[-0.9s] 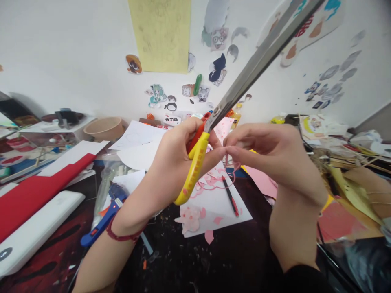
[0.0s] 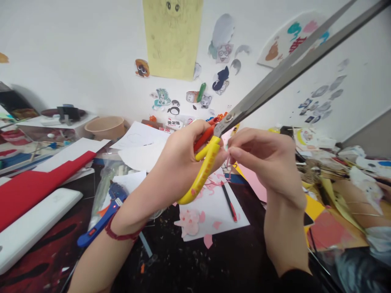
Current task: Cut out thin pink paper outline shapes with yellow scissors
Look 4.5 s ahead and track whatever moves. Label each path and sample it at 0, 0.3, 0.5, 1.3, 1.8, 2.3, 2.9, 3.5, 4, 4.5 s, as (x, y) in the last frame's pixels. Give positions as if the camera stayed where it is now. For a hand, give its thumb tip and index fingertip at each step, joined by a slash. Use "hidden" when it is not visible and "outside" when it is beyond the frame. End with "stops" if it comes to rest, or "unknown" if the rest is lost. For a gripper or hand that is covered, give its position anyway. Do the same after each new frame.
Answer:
large scissors with yellow and red handles: (224, 125) (222, 122) (225, 129) (230, 117) (218, 133) (183, 103) (160, 89) stops
thin pink paper outline: (229, 160) (226, 156) (226, 159) (234, 142) (306, 93) (243, 111) (232, 120) stops
left hand: (231, 153)/(218, 153) (229, 152)/(215, 153) (235, 155)/(214, 155) (233, 137)/(213, 141) (220, 151)/(202, 133) (226, 132)/(208, 132) (213, 127)/(191, 130) (214, 127)/(191, 131) (214, 127)/(193, 134) (215, 127)/(194, 133)
right hand: (226, 153)/(230, 155) (233, 151)/(232, 152) (229, 158)/(230, 157) (237, 146)/(239, 145) (323, 110)/(323, 111) (269, 128)/(268, 128) (259, 133)/(257, 131) (252, 137)/(251, 140) (249, 137)/(248, 140) (255, 136)/(252, 139)

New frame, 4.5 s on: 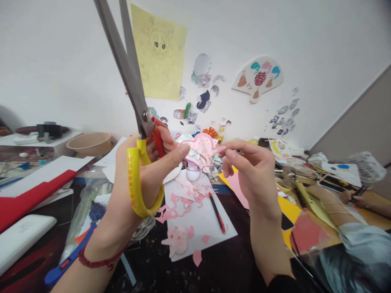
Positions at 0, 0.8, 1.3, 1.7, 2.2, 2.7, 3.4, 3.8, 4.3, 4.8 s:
large scissors with yellow and red handles: (145, 118) (146, 119) (169, 126) (200, 153) (202, 154) (202, 154) (205, 155) (207, 155) stops
thin pink paper outline: (204, 140) (204, 140) (220, 129) (251, 114) (225, 129) (214, 134) (212, 134) (212, 133) (214, 138) (213, 137)
left hand: (190, 145)/(173, 150) (189, 144)/(172, 150) (189, 142)/(169, 140) (201, 165)/(184, 155) (202, 167)/(186, 161) (212, 167)/(189, 162) (212, 168)/(190, 167) (213, 169)/(190, 168) (213, 171)/(193, 169) (210, 174)/(190, 172)
right hand: (223, 151)/(221, 153) (221, 152)/(222, 154) (239, 143)/(240, 144) (273, 133)/(274, 134) (240, 148)/(242, 145) (232, 149)/(232, 149) (234, 150)/(234, 147) stops

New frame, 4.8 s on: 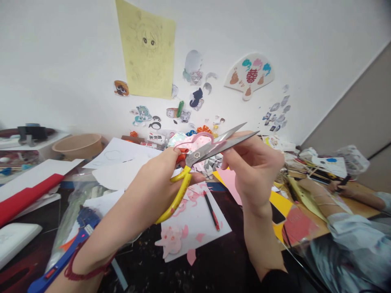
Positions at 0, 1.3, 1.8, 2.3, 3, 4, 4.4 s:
thin pink paper outline: (200, 136) (200, 131) (199, 129) (201, 122) (200, 126) (201, 119) (204, 119)

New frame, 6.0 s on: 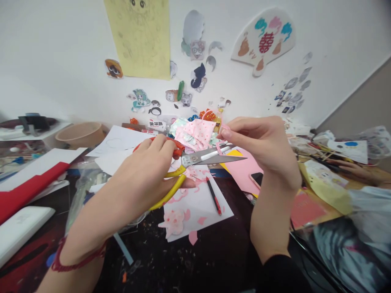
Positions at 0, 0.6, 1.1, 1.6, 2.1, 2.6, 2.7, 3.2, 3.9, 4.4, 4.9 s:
large scissors with yellow and red handles: (192, 159) (191, 151) (181, 141) (97, 98) hidden (104, 69) (122, 76) (145, 85) (191, 127) stops
thin pink paper outline: (220, 134) (223, 107) (244, 90) (281, 91) hidden (171, 109) (175, 108) (216, 85) (261, 63) (251, 68) (249, 88)
left hand: (187, 175)/(175, 160) (186, 179)/(168, 149) (180, 167)/(164, 139) (134, 108)/(124, 128) unknown
right hand: (222, 134)/(221, 138) (227, 123)/(225, 129) (243, 108)/(237, 114) (280, 82)/(259, 97) unknown

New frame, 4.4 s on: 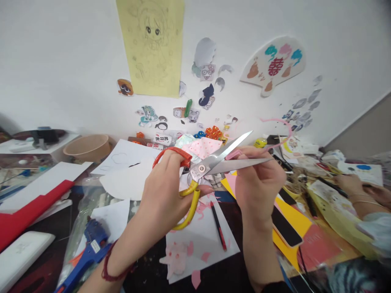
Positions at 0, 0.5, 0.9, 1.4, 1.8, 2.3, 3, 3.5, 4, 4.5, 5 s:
thin pink paper outline: (274, 132) (270, 151) (261, 129) (260, 145) (264, 138) (268, 146) (263, 144) (259, 147) (253, 148) (254, 147) (253, 135)
left hand: (199, 181)/(186, 172) (204, 180)/(186, 172) (203, 183)/(186, 171) (205, 182)/(186, 171) (203, 181)/(185, 172) (205, 185)/(185, 174) stops
right hand: (235, 155)/(235, 159) (230, 161)/(231, 160) (231, 159)/(236, 157) (233, 161)/(235, 161) (232, 163)/(233, 161) (234, 163)/(237, 160) (234, 159)/(237, 159) (230, 161)/(232, 159) (229, 162)/(232, 158) (263, 155)/(243, 151) (230, 163)/(234, 158)

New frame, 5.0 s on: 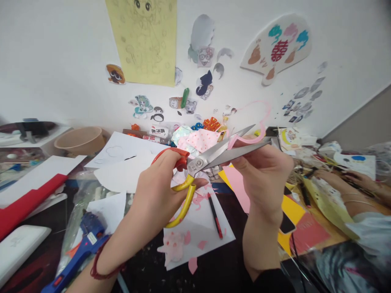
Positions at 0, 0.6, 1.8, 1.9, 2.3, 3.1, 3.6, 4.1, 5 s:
large scissors with yellow and red handles: (199, 164) (200, 164) (202, 168) (203, 169) (203, 170) (203, 171) (201, 169) (199, 167) (198, 168)
thin pink paper outline: (253, 122) (250, 122) (242, 112) (242, 115) (227, 124) (226, 131) (223, 123) (219, 119) (217, 120)
left hand: (200, 177)/(184, 169) (205, 177)/(189, 175) (207, 181)/(183, 172) (207, 182)/(184, 173) (208, 184)/(186, 176) (204, 186)/(185, 180) (199, 183)/(182, 181) (193, 183)/(182, 176) (191, 186)/(179, 178)
right hand: (227, 153)/(231, 148) (229, 152)/(233, 143) (236, 154)/(238, 152) (234, 155)/(238, 153) (234, 159)/(239, 156) (233, 160)/(236, 160) (230, 157)/(232, 159) (228, 155)/(230, 158) (224, 156)/(227, 158)

